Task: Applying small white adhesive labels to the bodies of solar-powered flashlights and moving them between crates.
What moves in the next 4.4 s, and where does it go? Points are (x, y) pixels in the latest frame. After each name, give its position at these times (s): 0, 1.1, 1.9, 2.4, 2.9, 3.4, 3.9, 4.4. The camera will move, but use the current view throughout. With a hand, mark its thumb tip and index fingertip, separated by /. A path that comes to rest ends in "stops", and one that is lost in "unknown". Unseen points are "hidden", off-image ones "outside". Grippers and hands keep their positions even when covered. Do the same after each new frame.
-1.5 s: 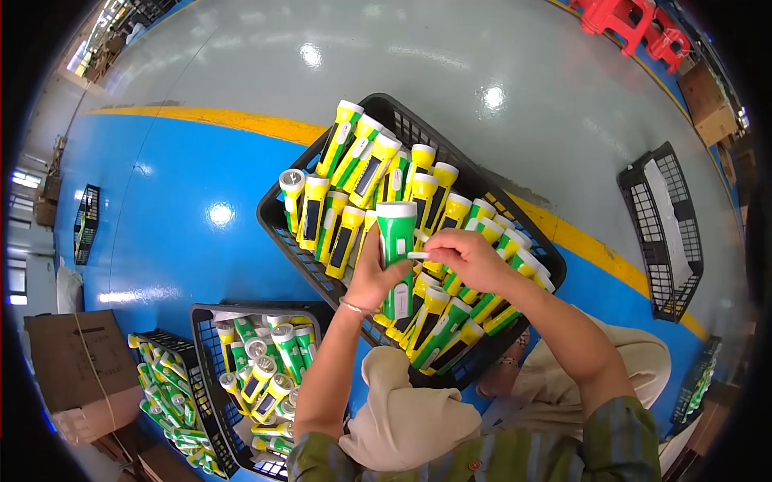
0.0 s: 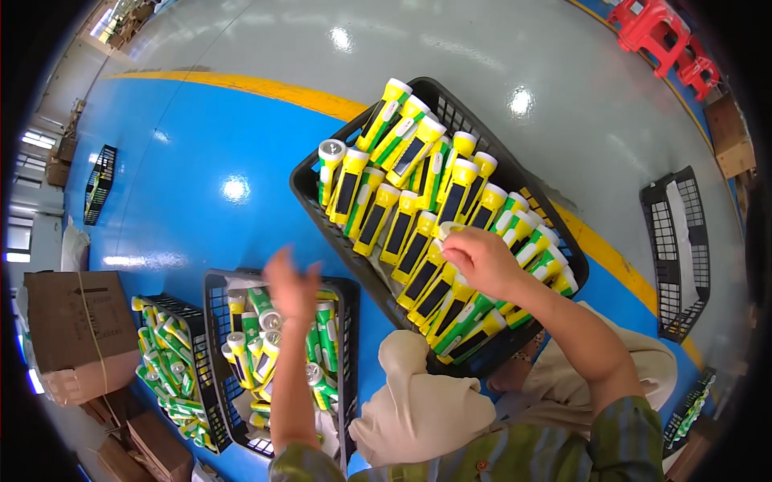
roll of white tape: (456, 229) hidden (371, 320) (435, 249) (448, 238) (464, 225) (409, 281) (452, 243)
green and yellow flashlight: (456, 193) (421, 255) (251, 329) hidden hidden hidden hidden hidden
green and yellow flashlight: (346, 186) (346, 186) (346, 186) (335, 185) (402, 253) (398, 263) (348, 272) hidden
left hand: (315, 266)/(288, 247) (432, 264)/(417, 237) (256, 322)/(252, 325) (359, 195)/(335, 168) (405, 267)/(401, 218) (411, 266)/(399, 232) (354, 263)/(341, 254) (308, 238)/(286, 216)
right hand: (444, 255)/(449, 252) (443, 258)/(450, 253) (353, 354)/(351, 349) (411, 272)/(417, 270) (430, 260)/(429, 257) (426, 257)/(432, 249) (388, 329)/(386, 326) (426, 271)/(432, 267)

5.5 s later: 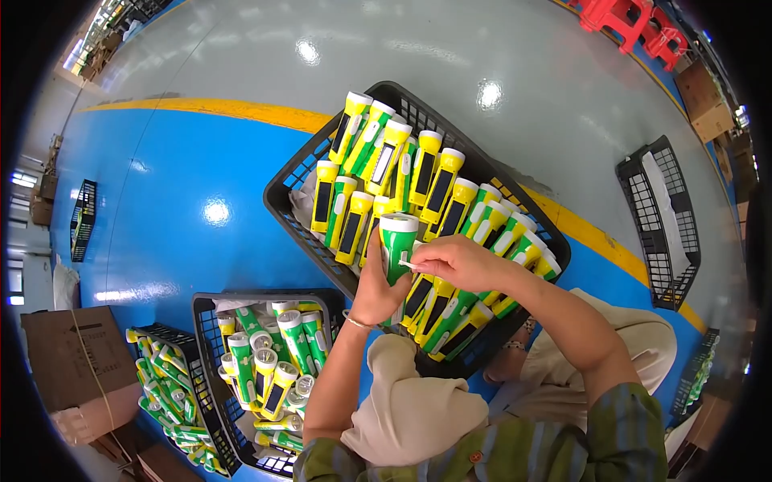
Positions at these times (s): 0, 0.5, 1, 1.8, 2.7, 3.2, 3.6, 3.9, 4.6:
roll of white tape: hidden (452, 230) (384, 328) (467, 201) (453, 222) (394, 319) (463, 211) (460, 213) hidden
green and yellow flashlight: (397, 263) (402, 260) (285, 299) hidden hidden hidden hidden hidden hidden
green and yellow flashlight: (386, 155) (386, 155) (386, 155) (400, 163) (404, 259) (294, 291) (248, 329) hidden hidden
green and yellow flashlight: hidden hidden hidden hidden (404, 170) (404, 170) (404, 170) (396, 166) (424, 236)
left hand: (411, 275)/(384, 224) (403, 272)/(379, 239) (283, 280)/(269, 280) (401, 167)/(386, 153) (401, 261)/(395, 232) (288, 273)/(281, 272) (263, 314)/(239, 301) (408, 178)/(382, 163) (422, 258)/(398, 212)
right hand: (419, 271)/(416, 266) (423, 262)/(429, 253) (367, 366)/(368, 360) (456, 220)/(456, 216) (419, 253)/(429, 247) (380, 353)/(381, 348) (438, 232)/(443, 230) (447, 232)/(448, 231) (432, 254)/(428, 250)

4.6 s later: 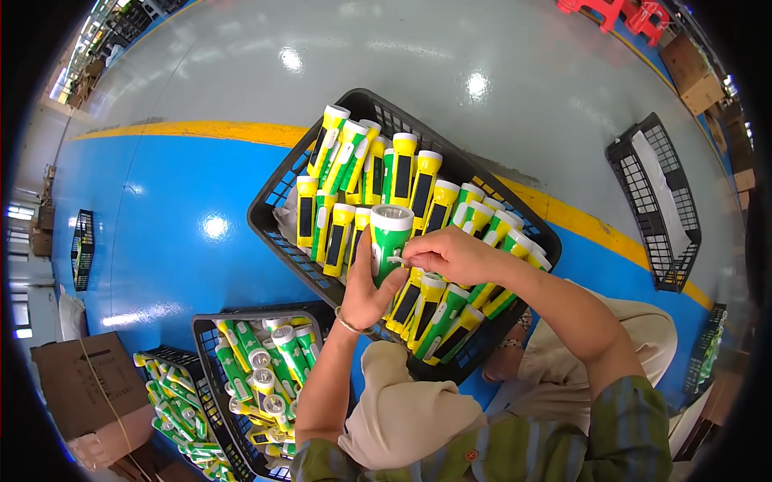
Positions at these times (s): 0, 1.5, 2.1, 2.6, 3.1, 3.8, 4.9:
roll of white tape: hidden (441, 233) hidden hidden hidden (423, 281) hidden
green and yellow flashlight: (425, 310) (424, 308) (374, 287) (387, 282) (392, 294) (275, 350) hidden
left hand: (401, 269)/(373, 225) (431, 319)/(416, 307) (378, 292)/(376, 264) (400, 297)/(377, 263) (396, 296)/(382, 269) (269, 336)/(256, 333) (408, 304)/(387, 262)
right hand: (410, 265)/(406, 260) (416, 266)/(420, 260) (408, 289)/(408, 287) (407, 297)/(404, 294) (401, 285)/(408, 282) (417, 317)/(411, 316) (412, 299)/(413, 297)

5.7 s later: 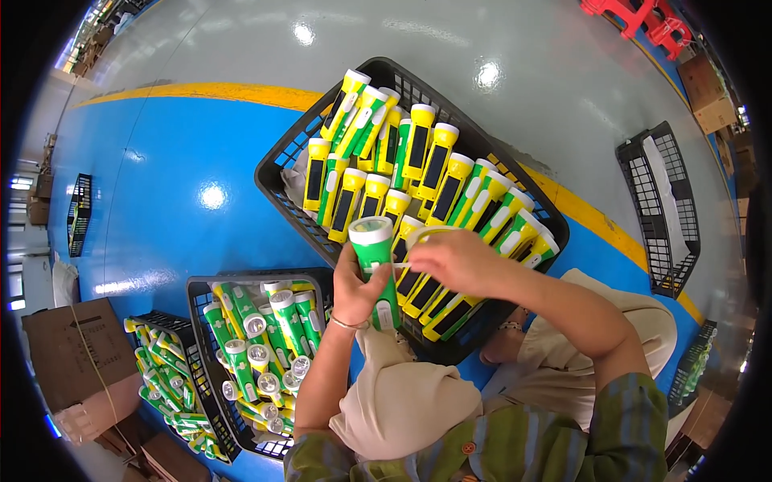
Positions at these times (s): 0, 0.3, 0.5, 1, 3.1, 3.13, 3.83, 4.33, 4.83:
roll of white tape: (434, 237) (419, 265) (452, 197) (509, 173) (420, 247) (420, 248) (492, 160) (485, 185) hidden
green and yellow flashlight: (376, 271) (247, 323) (240, 364) hidden hidden hidden hidden hidden hidden
green and yellow flashlight: hidden hidden hidden (482, 235) (367, 279) (365, 280) hidden hidden hidden
green and yellow flashlight: hidden hidden hidden hidden hidden hidden hidden (442, 220) (402, 240)
left hand: (393, 271)/(384, 246) (246, 309)/(235, 303) (246, 353)/(223, 344) (503, 260)/(499, 221) (382, 272)/(363, 243) (379, 271)/(359, 244) (351, 267)/(327, 241) (443, 212)/(446, 198) (419, 249)/(406, 219)
right hand: (414, 271)/(417, 266) (406, 302)/(402, 300) (433, 222)/(437, 218) (498, 195)/(502, 189) (405, 274)/(410, 270) (401, 281)/(406, 276) (471, 178)/(473, 174) (480, 199)/(479, 196) (429, 237)/(427, 235)

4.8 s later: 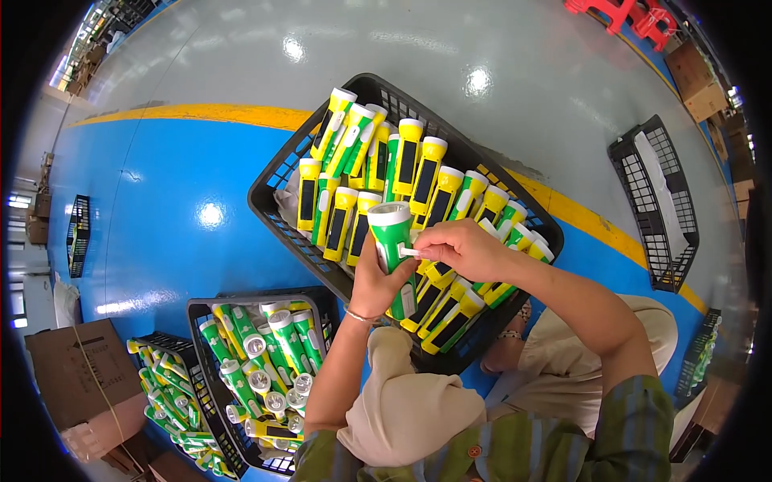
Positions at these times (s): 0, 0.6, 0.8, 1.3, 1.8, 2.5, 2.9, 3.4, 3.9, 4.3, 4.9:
roll of white tape: hidden hidden hidden (394, 317) (467, 180) hidden hidden hidden hidden (405, 299) (466, 210)
green and yellow flashlight: (396, 257) (399, 259) (399, 266) (328, 314) hidden hidden hidden hidden hidden hidden hidden
green and yellow flashlight: hidden hidden hidden (466, 251) (466, 251) (419, 261) (421, 261) (417, 261) (415, 266) (323, 287) hidden
left hand: (413, 265)/(399, 236) (414, 266)/(401, 238) (417, 275)/(401, 239) (331, 304)/(316, 297) (381, 289)/(365, 262) (432, 273)/(415, 228) (443, 271)/(416, 227) (438, 270)/(412, 226) (427, 267)/(415, 235) (312, 280)/(302, 274) (342, 197)/(319, 171)
right hand: (422, 254)/(420, 251) (419, 261)/(428, 251) (416, 265)/(425, 254) (393, 345)/(391, 345) (461, 200)/(464, 196) (441, 262)/(442, 259) (440, 261)/(440, 260) (438, 264)/(438, 263) (434, 258)/(442, 254) (396, 339)/(393, 335) (447, 238)/(450, 235)

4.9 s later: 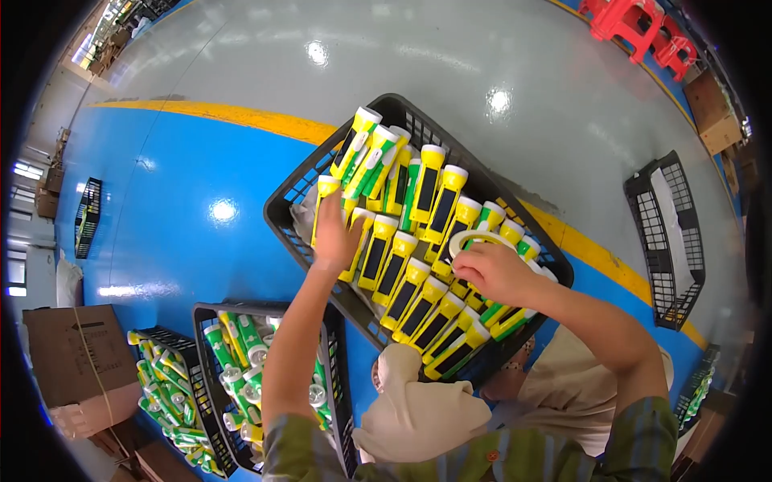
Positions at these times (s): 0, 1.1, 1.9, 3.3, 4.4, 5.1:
roll of white tape: (481, 247) (460, 247) (458, 259) hidden (431, 283) (454, 240)
green and yellow flashlight: (368, 161) (412, 283) (248, 393) hidden hidden hidden
green and yellow flashlight: (326, 200) (326, 200) (326, 200) (401, 290) (242, 359) hidden
green and yellow flashlight: (340, 229) (340, 229) (340, 229) (340, 229) (340, 229) (359, 251)
left hand: (359, 220)/(338, 192) (418, 287)/(408, 257) (254, 374)/(231, 364) (406, 294)/(400, 260) (255, 347)/(230, 347) (336, 233)/(359, 225)
right hand: (461, 273)/(464, 270) (434, 280)/(440, 270) (430, 291)/(434, 287) (422, 297)/(425, 293) (419, 316)/(420, 313) (442, 265)/(443, 260)

